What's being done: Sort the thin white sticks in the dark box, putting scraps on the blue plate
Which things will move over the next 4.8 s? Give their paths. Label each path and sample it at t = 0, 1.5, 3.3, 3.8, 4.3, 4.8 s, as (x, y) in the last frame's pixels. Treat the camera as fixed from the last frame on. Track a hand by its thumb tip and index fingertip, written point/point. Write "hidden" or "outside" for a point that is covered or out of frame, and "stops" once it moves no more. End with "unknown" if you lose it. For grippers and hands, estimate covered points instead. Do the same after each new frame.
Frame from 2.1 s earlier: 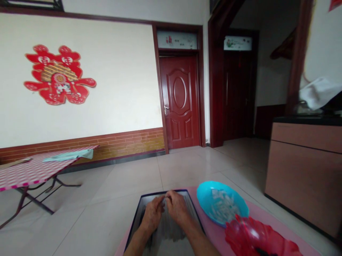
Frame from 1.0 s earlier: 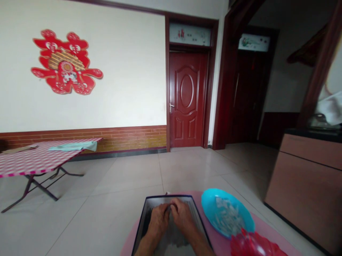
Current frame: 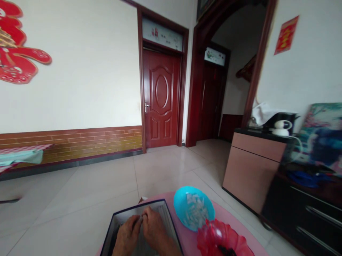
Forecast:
thin translucent white stick: (141, 218) (140, 217) (121, 216) (123, 216) (125, 213) (125, 215)
left hand: (140, 220)/(142, 219) (137, 218)/(139, 216) (125, 210)/(127, 208) (126, 212)/(128, 208) (126, 214)/(128, 207) (127, 214)/(131, 209)

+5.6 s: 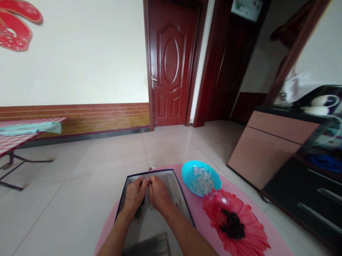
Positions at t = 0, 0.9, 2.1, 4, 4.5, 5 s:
thin translucent white stick: (146, 181) (142, 177) (135, 179) hidden (131, 176) (132, 174)
left hand: (146, 179)/(147, 183) (145, 176)/(144, 175) (140, 177)/(140, 176) unknown
right hand: (149, 182)/(147, 183) (154, 179)/(150, 178) (148, 195)/(147, 196) (141, 205)/(136, 212) unknown

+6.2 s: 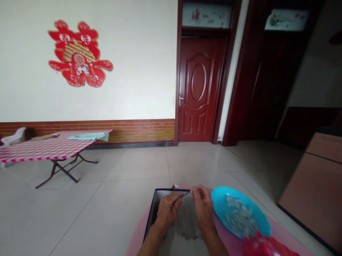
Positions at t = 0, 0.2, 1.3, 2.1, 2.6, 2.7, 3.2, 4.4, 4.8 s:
thin translucent white stick: (181, 197) (176, 191) (174, 201) (176, 202) (188, 207) (187, 211) (182, 200) (181, 205) (170, 210)
thin dark stick: (185, 194) (179, 191) hidden hidden hidden hidden hidden hidden hidden
small black cap: hidden hidden hidden hidden hidden hidden (191, 196) (184, 203) (184, 203)
left hand: (181, 200)/(185, 196) (176, 194)/(179, 188) (180, 200)/(181, 199) (181, 201)/(183, 201) (187, 211)/(193, 208) (186, 213)/(192, 208) (182, 204)/(186, 198) (182, 206)/(185, 206) (180, 204)/(184, 205)
right hand: (195, 187)/(195, 187) (184, 193)/(181, 192) outside outside outside outside (192, 196)/(191, 192) (186, 203)/(183, 199) (185, 202)/(182, 201)

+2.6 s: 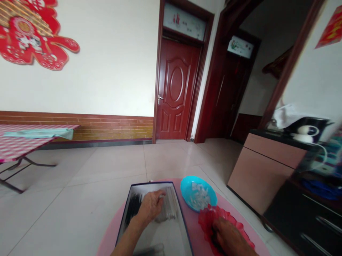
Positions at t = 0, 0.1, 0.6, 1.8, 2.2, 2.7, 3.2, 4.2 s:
thin translucent white stick: (161, 196) (160, 199) (156, 191) (155, 195) (145, 201) stops
small black cap: hidden hidden (164, 186) (158, 193) (158, 193) hidden hidden hidden
left hand: (160, 199)/(166, 196) (159, 200)/(164, 196) (156, 193)/(160, 188) (156, 196)/(159, 196) (155, 194)/(158, 195) (158, 197)/(161, 197) stops
right hand: (220, 232)/(215, 233) (217, 224)/(211, 222) (165, 185)/(164, 182) (159, 193)/(157, 190) (159, 192)/(157, 192) (162, 191)/(160, 196) stops

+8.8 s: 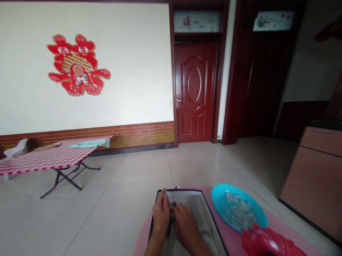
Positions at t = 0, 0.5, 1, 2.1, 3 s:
right hand: (176, 219)/(169, 213) (181, 253)/(170, 249) (170, 236)/(158, 227) unknown

